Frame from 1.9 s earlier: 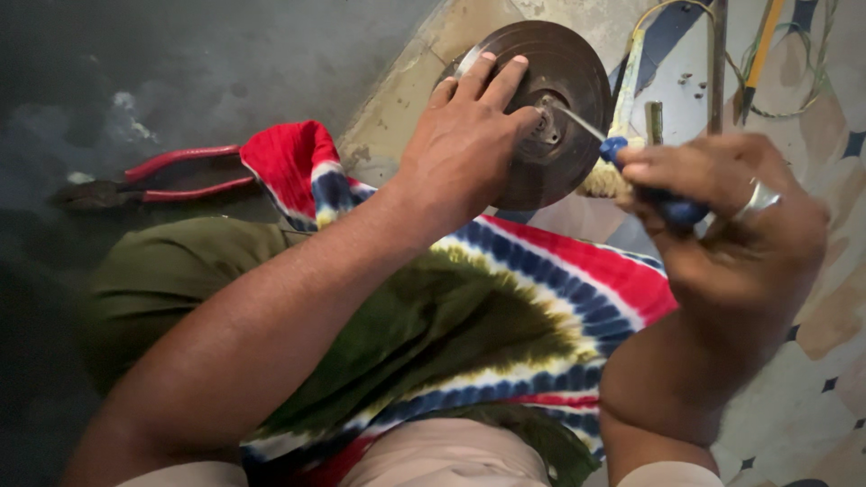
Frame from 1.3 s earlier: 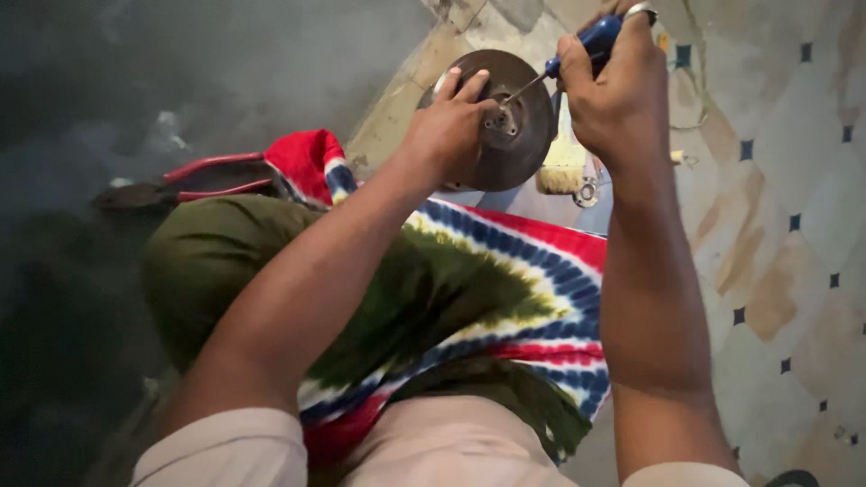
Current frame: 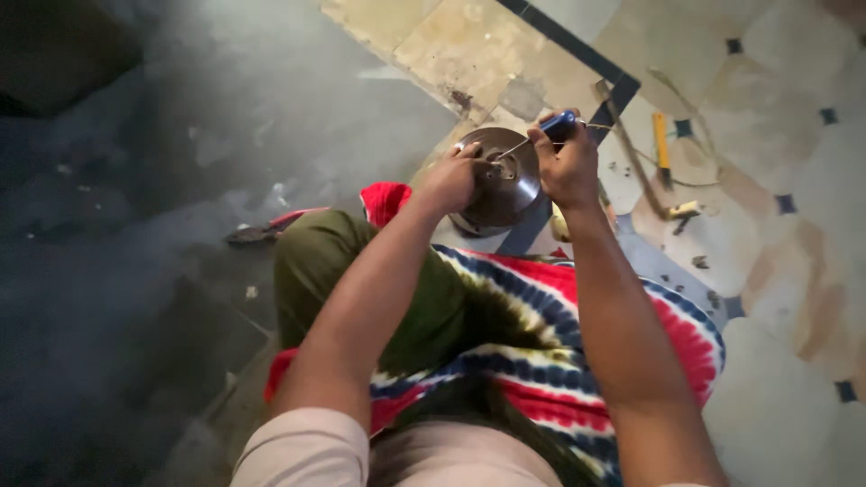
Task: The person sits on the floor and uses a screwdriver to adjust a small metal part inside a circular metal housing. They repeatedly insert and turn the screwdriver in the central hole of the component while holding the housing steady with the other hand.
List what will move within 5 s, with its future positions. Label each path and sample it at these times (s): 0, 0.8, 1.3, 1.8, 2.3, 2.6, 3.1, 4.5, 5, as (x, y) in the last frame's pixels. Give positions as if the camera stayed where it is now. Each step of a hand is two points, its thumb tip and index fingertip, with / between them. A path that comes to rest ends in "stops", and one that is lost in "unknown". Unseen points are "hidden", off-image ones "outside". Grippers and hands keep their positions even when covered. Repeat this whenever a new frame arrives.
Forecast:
blue-handled screwdriver: (541, 133) (524, 107) (519, 101) (520, 97) (513, 99) (514, 99) (511, 100) (497, 82) (499, 86)
round metal housing: (495, 177) (483, 162) stops
left hand: (475, 192)/(491, 173) (471, 171)/(477, 152) (473, 160)/(480, 143) (474, 162)/(479, 144) (474, 161)/(479, 143) (474, 161)/(478, 143) (473, 162)/(478, 145) (475, 165)/(470, 131) (476, 164)/(470, 130)
right hand: (533, 129)/(545, 124) (520, 103)/(551, 73) (529, 90)/(550, 74) (528, 91)/(553, 72) (520, 92)/(544, 73) (521, 93)/(544, 73) (516, 95)/(541, 74) (505, 85)/(522, 69) (513, 85)/(525, 68)

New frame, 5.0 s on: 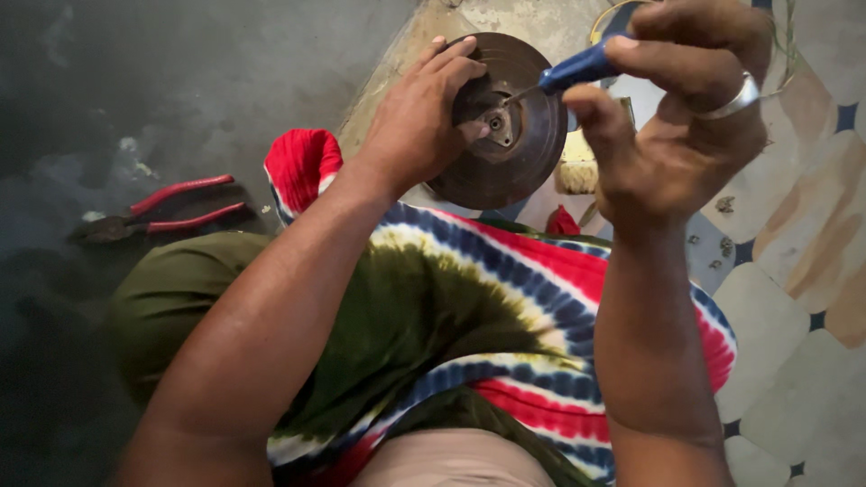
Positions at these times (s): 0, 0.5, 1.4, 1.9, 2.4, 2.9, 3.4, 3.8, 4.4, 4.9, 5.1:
blue-handled screwdriver: (563, 77) (576, 72) (597, 103) (599, 63) (568, 68) (574, 75) (571, 71) (574, 73) (567, 72) (584, 67) (580, 70)
round metal housing: (492, 123) (495, 123) (509, 115) (504, 119) stops
left hand: (485, 132)/(478, 72) (481, 135)/(478, 73) (474, 160)/(463, 48) (471, 158)/(455, 49) (469, 163)/(457, 49) (468, 162)/(454, 49) (467, 159)/(451, 48) (470, 159)/(453, 48) (472, 157)/(466, 51) (474, 146)/(476, 68) (472, 140)/(478, 71)
right hand: (593, 77)/(630, 49) (615, 70)/(665, 42) (628, 149)/(674, 105) (639, 78)/(690, 70) (596, 98)/(647, 69) (615, 95)/(661, 76) (606, 88)/(645, 76) (610, 85)/(651, 74) (585, 93)/(643, 73) (611, 86)/(684, 61) (602, 89)/(673, 66)

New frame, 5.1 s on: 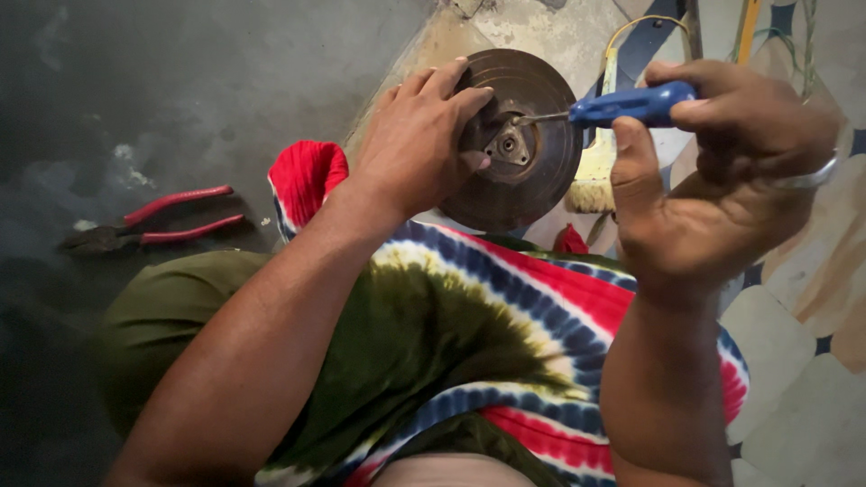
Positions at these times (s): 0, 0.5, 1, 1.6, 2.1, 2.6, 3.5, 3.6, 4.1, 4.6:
blue-handled screwdriver: (601, 111) (587, 114) (580, 120) (593, 120) (583, 124) (580, 123) (595, 113) (596, 116) (588, 128) (593, 121)
left hand: (477, 162)/(486, 91) (480, 146)/(492, 90) (503, 131)/(520, 105) (508, 131)/(518, 106) (507, 128)/(514, 107) (509, 129)/(511, 108) (509, 130)/(515, 104) (510, 128)/(513, 105) (508, 131)/(510, 104) (505, 129)/(506, 101)
right hand: (625, 133)/(706, 116) (586, 129)/(675, 103) (558, 137)/(646, 95) (578, 130)/(658, 97) (572, 152)/(628, 97) (568, 148)/(621, 85) (587, 128)/(689, 96) (576, 136)/(655, 92) (577, 150)/(626, 117) (568, 128)/(629, 62)

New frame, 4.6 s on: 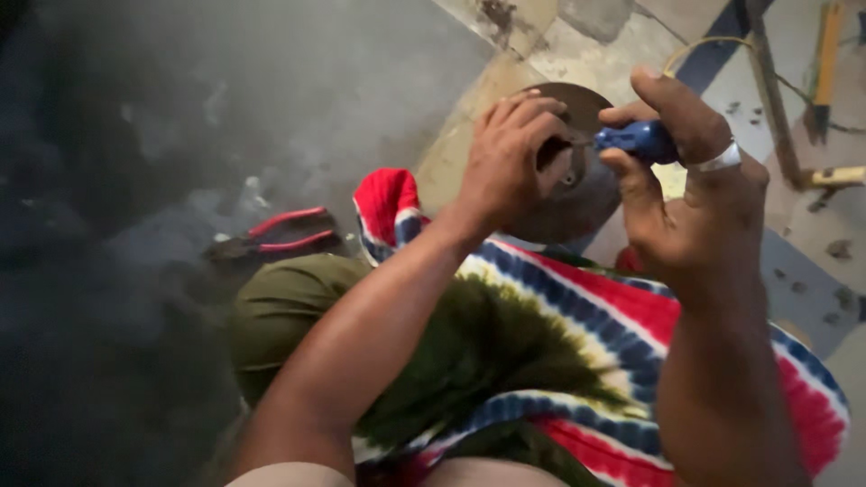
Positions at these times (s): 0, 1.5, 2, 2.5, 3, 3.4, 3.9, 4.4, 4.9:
blue-handled screwdriver: (622, 141) (641, 157) (619, 133) (608, 94) (635, 135) (672, 145) (636, 149) (676, 187) (597, 127)
round metal housing: (563, 165) (566, 168) (557, 165) (557, 165) (559, 163) (560, 163) (561, 164) (636, 197) (545, 162)
left hand: (564, 158)/(563, 134) (563, 158)/(558, 133) (562, 154)/(567, 130) (554, 143)/(564, 128) (559, 152)/(574, 120) (550, 183)/(561, 113) (538, 195)/(555, 121) (614, 215)/(641, 149) (532, 188)/(554, 118)
right hand: (603, 149)/(646, 90) (587, 144)/(638, 150) (580, 170)/(637, 82) (619, 139)/(613, 101) (607, 152)/(671, 117) (618, 140)/(671, 120) (636, 173)/(679, 130) (638, 199)/(695, 132) (614, 144)/(617, 87)

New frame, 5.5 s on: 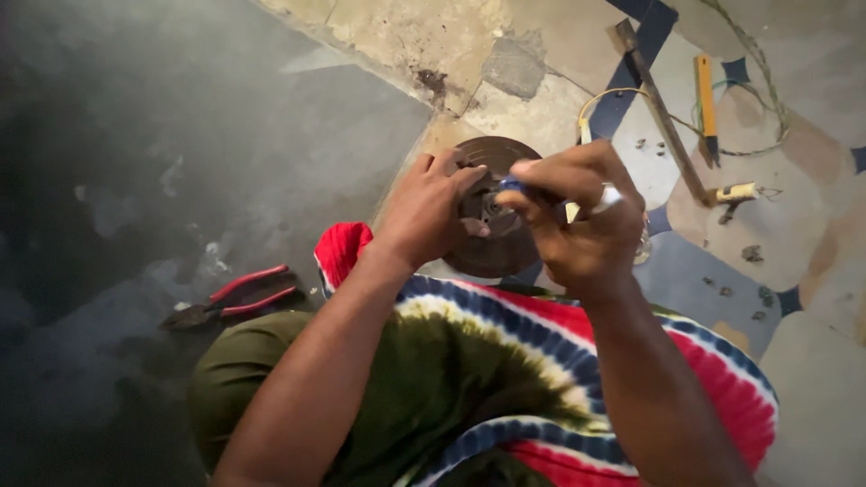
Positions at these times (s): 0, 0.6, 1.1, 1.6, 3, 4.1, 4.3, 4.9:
blue-handled screwdriver: (511, 185) (515, 186) (487, 209) (530, 198) (565, 191) (531, 188) (532, 186) (519, 168)
left hand: (482, 235)/(482, 171) (481, 233)/(482, 169) (478, 223)/(485, 167) (477, 213)/(477, 170) (470, 214)/(478, 168) (471, 214)/(474, 169) (472, 213)/(475, 166) (467, 202)/(479, 178)
right hand: (505, 197)/(529, 168) (505, 194)/(524, 169) (525, 201)/(508, 174) (542, 227)/(526, 190) (551, 210)/(560, 187) (524, 201)/(520, 177) (523, 200)/(519, 175) (499, 187)/(511, 170)

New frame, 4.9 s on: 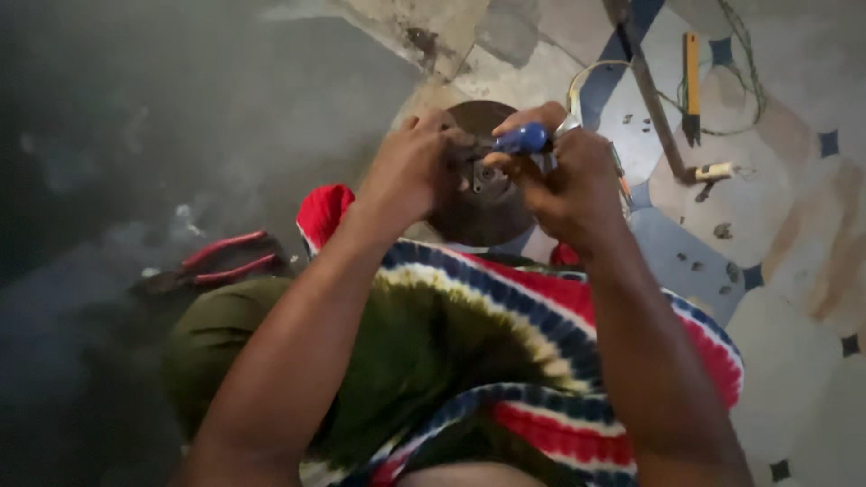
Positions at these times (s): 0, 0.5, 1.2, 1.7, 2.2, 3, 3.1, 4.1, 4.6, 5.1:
blue-handled screwdriver: (516, 141) (529, 134) (531, 141) (549, 132) (539, 136) (537, 133) (537, 133) (534, 137) (539, 134) (564, 136)
left hand: (459, 176)/(471, 151) (461, 173)/(475, 142) (469, 205)/(479, 145) (475, 213)/(479, 144) (469, 215)/(477, 144) (471, 215)/(478, 144) (469, 216)/(476, 144) (473, 214)/(475, 145) (468, 202)/(478, 141) (366, 138)/(378, 131)
right hand: (494, 159)/(506, 142) (511, 152)/(513, 123) (521, 151)/(517, 135) (526, 143)/(534, 119) (520, 150)/(527, 127) (518, 146)/(525, 122) (518, 146)/(524, 120) (523, 150)/(520, 130) (522, 152)/(520, 133) (526, 163)/(523, 143)

